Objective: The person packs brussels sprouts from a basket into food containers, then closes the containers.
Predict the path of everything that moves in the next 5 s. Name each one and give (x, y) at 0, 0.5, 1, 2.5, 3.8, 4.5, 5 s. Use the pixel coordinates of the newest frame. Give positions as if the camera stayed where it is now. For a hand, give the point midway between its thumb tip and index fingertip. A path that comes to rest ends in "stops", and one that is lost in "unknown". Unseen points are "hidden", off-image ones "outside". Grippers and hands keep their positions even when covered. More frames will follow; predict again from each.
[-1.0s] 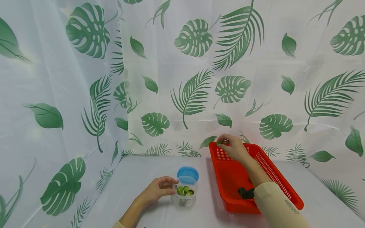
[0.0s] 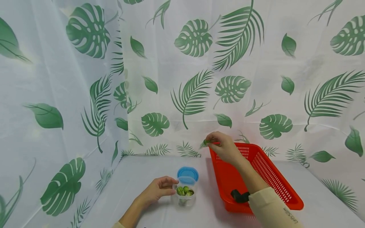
green brussels sprout: (206, 143) (200, 146) (198, 149) (191, 161) (187, 170) (185, 179) (184, 185)
right hand: (212, 142) (206, 146) (204, 149) (197, 161) (193, 170) (190, 180) (189, 184)

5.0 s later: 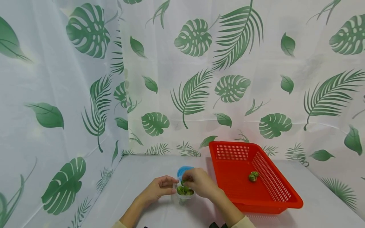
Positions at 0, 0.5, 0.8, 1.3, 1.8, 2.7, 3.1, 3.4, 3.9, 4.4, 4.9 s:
green brussels sprout: (184, 184) (182, 188) (181, 189) stops
right hand: (189, 183) (187, 186) (187, 187) (186, 188) (185, 189) (185, 189) (186, 186) (187, 183) (189, 176) (191, 171) (196, 162)

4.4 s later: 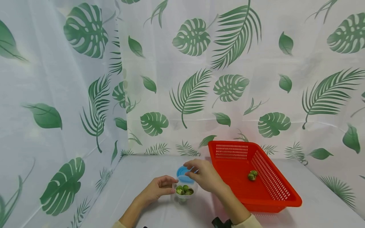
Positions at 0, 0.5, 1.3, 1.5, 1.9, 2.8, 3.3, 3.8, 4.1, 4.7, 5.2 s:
right hand: (190, 170) (195, 162) (206, 148) (209, 147) (218, 143) (230, 143) (235, 145) (238, 149) (240, 152) (244, 157) (249, 162)

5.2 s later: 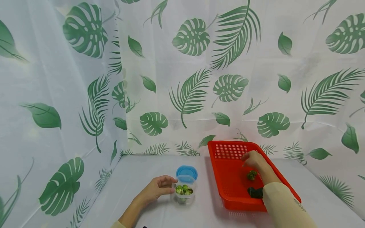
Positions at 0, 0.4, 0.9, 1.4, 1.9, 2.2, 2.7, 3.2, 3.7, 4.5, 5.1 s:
green brussels sprout: (251, 177) (251, 177) (251, 177) (251, 177) (251, 177) (249, 179) (248, 178) (248, 178) (245, 175) (240, 164) (233, 149)
right hand: (248, 162) (249, 166) (250, 169) (249, 171) (249, 173) (249, 174) (249, 174) (248, 174) (247, 172) (243, 162) (236, 149)

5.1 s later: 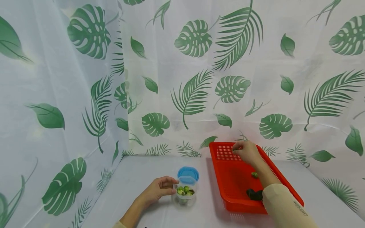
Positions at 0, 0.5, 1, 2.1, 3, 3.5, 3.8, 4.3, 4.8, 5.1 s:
green brussels sprout: (234, 151) (227, 142) (221, 139) (208, 144) (202, 152) (198, 157) (197, 160) (195, 166) (192, 171) (191, 174)
right hand: (238, 150) (231, 142) (226, 139) (214, 143) (207, 153) (203, 159) (203, 161) (200, 166) (198, 171) (196, 174)

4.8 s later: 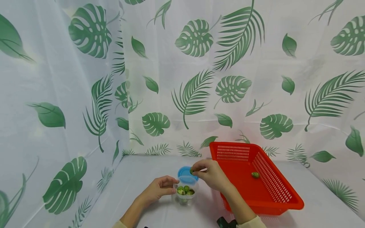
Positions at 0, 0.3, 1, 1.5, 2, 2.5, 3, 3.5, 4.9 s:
green brussels sprout: (193, 171) (191, 174) (191, 181) (189, 187) (188, 189) (188, 190) (187, 191) (187, 191) (190, 193)
right hand: (198, 171) (196, 174) (195, 181) (194, 187) (193, 189) (192, 190) (192, 191) (192, 191) (194, 178)

